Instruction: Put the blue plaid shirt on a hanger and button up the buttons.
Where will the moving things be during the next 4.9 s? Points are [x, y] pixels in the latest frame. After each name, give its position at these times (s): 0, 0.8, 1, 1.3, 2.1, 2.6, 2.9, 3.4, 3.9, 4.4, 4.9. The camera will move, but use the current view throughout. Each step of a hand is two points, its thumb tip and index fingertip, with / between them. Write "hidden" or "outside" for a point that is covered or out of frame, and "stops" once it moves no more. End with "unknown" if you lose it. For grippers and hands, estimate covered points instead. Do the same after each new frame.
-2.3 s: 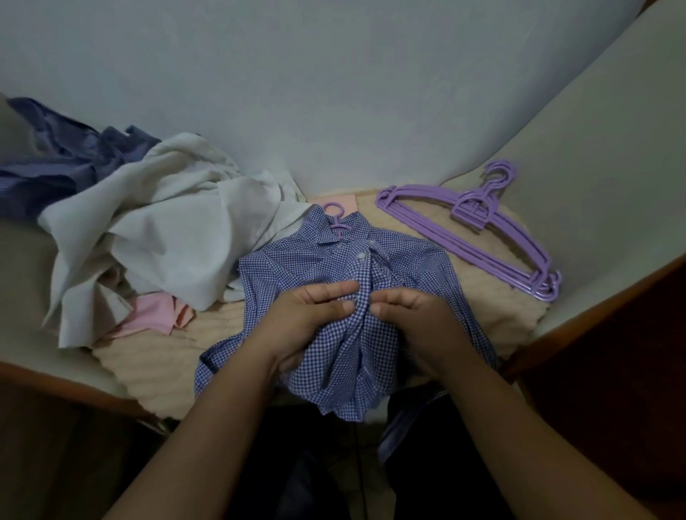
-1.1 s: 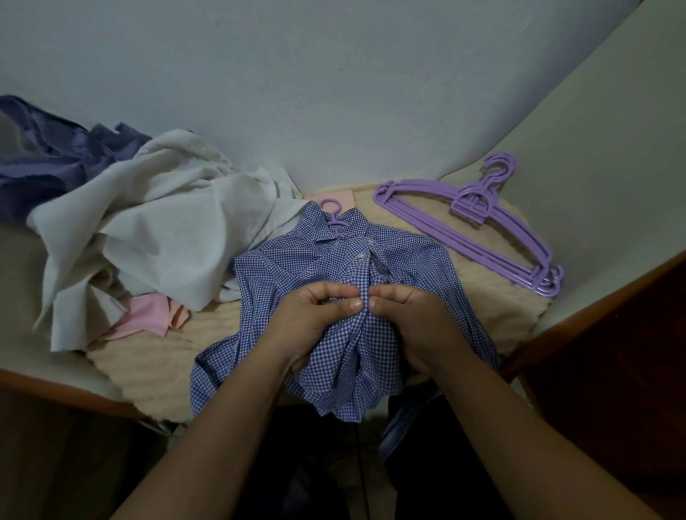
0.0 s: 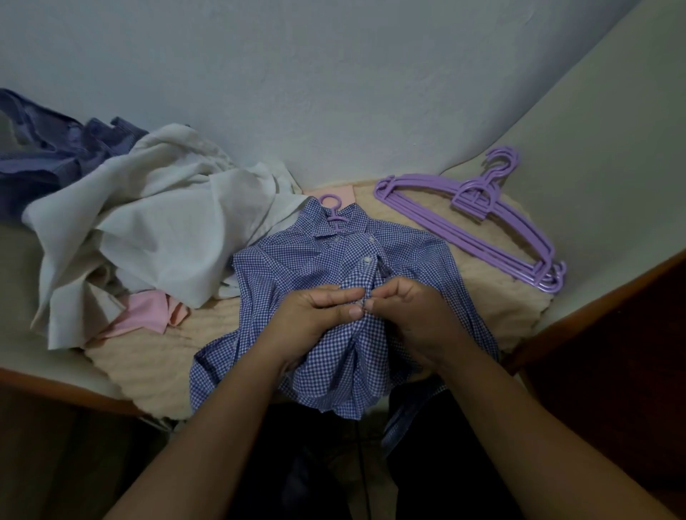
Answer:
left hand: [363, 316]/[369, 293] [363, 311]/[364, 300] [359, 307]/[364, 297] [355, 326]/[361, 303] [344, 241]/[343, 232] [319, 228]/[301, 217] [319, 221]/[308, 214] [337, 192]/[325, 190] [306, 222]/[322, 214] [294, 226]/[314, 216] [301, 224]/[309, 214]
right hand: [363, 304]/[370, 301] [362, 307]/[369, 303] [361, 305]/[371, 301] [366, 312]/[367, 298] [360, 240]/[363, 229] [359, 233]/[363, 219] [362, 232]/[368, 215] [371, 204]/[369, 213] [357, 207]/[354, 211] [360, 218]/[353, 215] [381, 213]/[367, 211]

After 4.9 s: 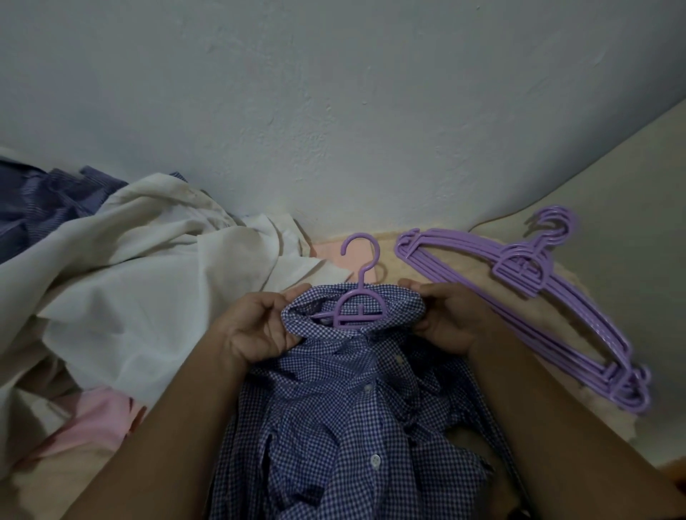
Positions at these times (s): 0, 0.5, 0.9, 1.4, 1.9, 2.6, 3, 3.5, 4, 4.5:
left hand: [307, 314]/[318, 291] [328, 303]/[321, 297] [305, 284]/[308, 284] [325, 289]/[325, 296] [314, 276]/[318, 266] [302, 290]/[321, 277] [306, 290]/[326, 283] [302, 293]/[321, 259] [324, 306]/[334, 292] [315, 279]/[314, 281]
right hand: [409, 293]/[392, 289] [379, 302]/[384, 291] [400, 282]/[397, 285] [376, 294]/[384, 289] [396, 280]/[393, 270] [412, 300]/[385, 285] [409, 293]/[385, 278] [402, 287]/[385, 263] [378, 310]/[377, 295] [388, 303]/[385, 289]

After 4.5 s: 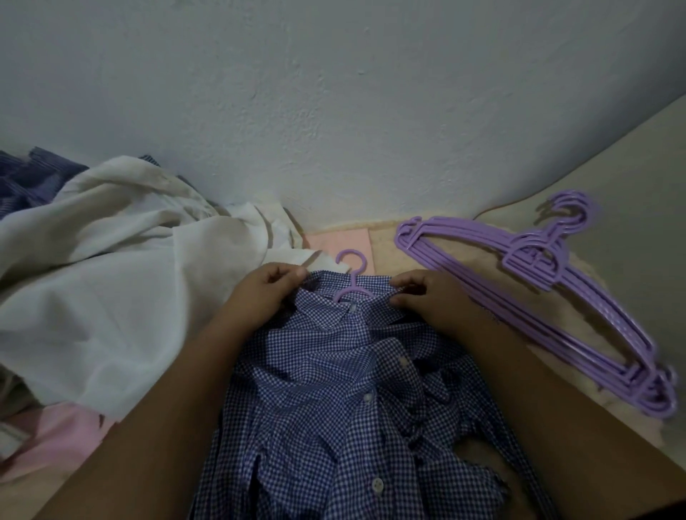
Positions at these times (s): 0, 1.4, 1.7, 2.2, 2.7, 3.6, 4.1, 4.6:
blue plaid shirt: [359, 413] [358, 407] [359, 400] [360, 405] [412, 496] hidden hidden hidden
purple plastic hanger: [353, 293] [352, 295] [352, 296] [359, 282] [487, 160] hidden hidden hidden
left hand: [308, 275]/[307, 277] [312, 276]/[304, 265] [315, 280]/[309, 271] [313, 287]/[307, 264] [288, 207]/[281, 109] unknown
right hand: [389, 299]/[386, 284] [365, 266]/[369, 254] [353, 260]/[361, 251] [369, 232]/[357, 218] outside unknown

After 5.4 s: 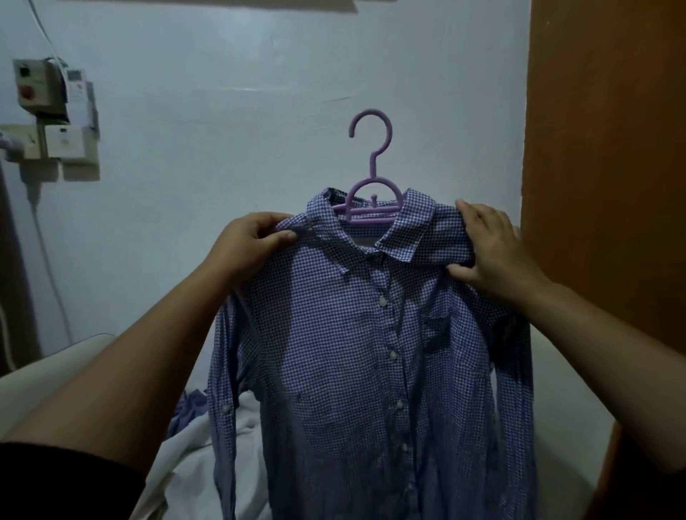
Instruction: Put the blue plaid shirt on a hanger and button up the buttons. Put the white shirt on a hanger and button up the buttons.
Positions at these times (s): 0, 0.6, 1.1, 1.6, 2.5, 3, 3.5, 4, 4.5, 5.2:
blue plaid shirt: [381, 375] [374, 371] [318, 384] [203, 411] [112, 437] [118, 466] [137, 462] stops
purple plastic hanger: [373, 193] [370, 192] [298, 208] [143, 253] [9, 314] hidden hidden hidden hidden hidden
white shirt with pink collar: [198, 466] [198, 466] [198, 466] [198, 466] [198, 466] [198, 466] [198, 466] [198, 466] [198, 466] [338, 455]
left hand: [294, 229]/[299, 215] [306, 278]/[287, 200] [238, 292]/[212, 217] [112, 329]/[57, 267] [15, 370]/outside [51, 361]/[32, 331] [191, 386]/[181, 353] [294, 451]/[291, 421] [295, 474]/[300, 463] [333, 455]/[337, 441]
right hand: [444, 265]/[459, 198] [436, 267]/[454, 201] [360, 291]/[385, 228] [198, 332]/[217, 282] [74, 378]/[92, 337] [88, 378]/[106, 337] [215, 386]/[229, 348] [303, 448]/[310, 417] [301, 487]/[309, 448] [355, 438]/[361, 440]

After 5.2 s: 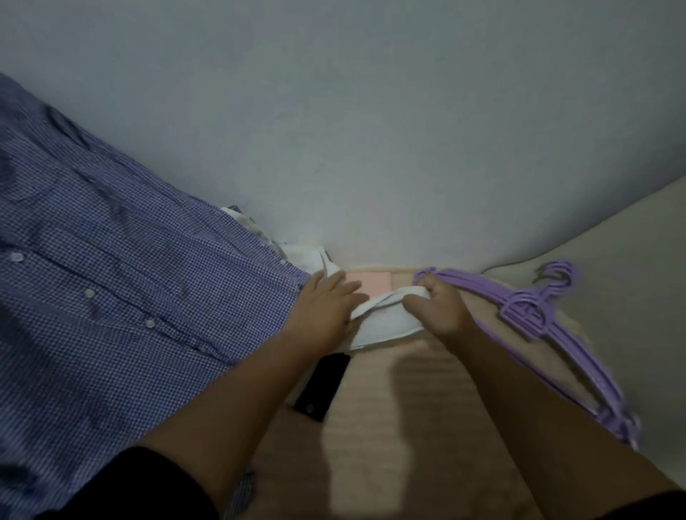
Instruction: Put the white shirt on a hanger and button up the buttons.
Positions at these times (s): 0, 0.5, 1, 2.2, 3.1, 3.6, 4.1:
white shirt with pink collar: [375, 322] [385, 339] [440, 366] [379, 480] [371, 453] [400, 489] [431, 439]
left hand: [365, 312]/[371, 292] [384, 285]/[390, 279] [383, 292]/[372, 290] [397, 289]/[478, 311] [393, 295]/[363, 187] [490, 254]/[466, 228] [398, 331]/[393, 322]
right hand: [404, 299]/[410, 299] [445, 257]/[435, 262] [552, 228]/[549, 243] [440, 326]/[405, 279] [436, 208]/[423, 222] [423, 276]/[412, 277] [474, 313]/[494, 224]

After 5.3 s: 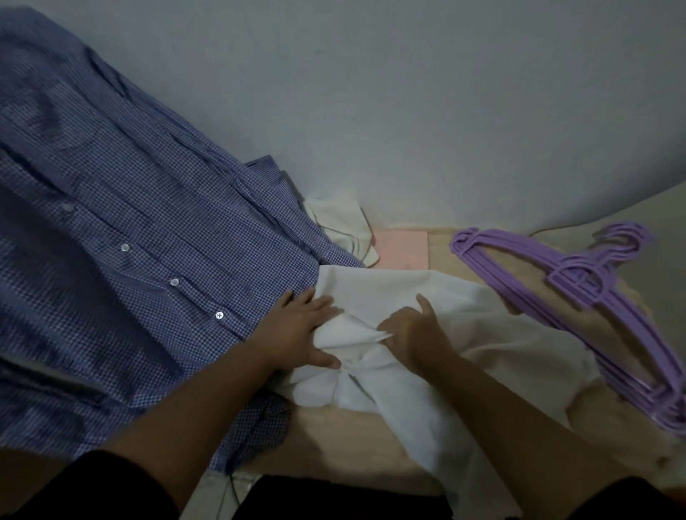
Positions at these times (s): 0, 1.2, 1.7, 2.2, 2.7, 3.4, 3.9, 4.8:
white shirt with pink collar: [423, 365] [441, 373] [445, 386] [474, 436] [502, 464] outside [659, 389] [520, 463]
left hand: [342, 364]/[342, 302] [334, 305]/[335, 294] [364, 268]/[380, 271] [472, 255]/[466, 255] outside/[666, 93] unknown
right hand: [386, 341]/[390, 350] [370, 329]/[374, 307] [388, 300]/[385, 273] [579, 256]/[554, 261] outside unknown

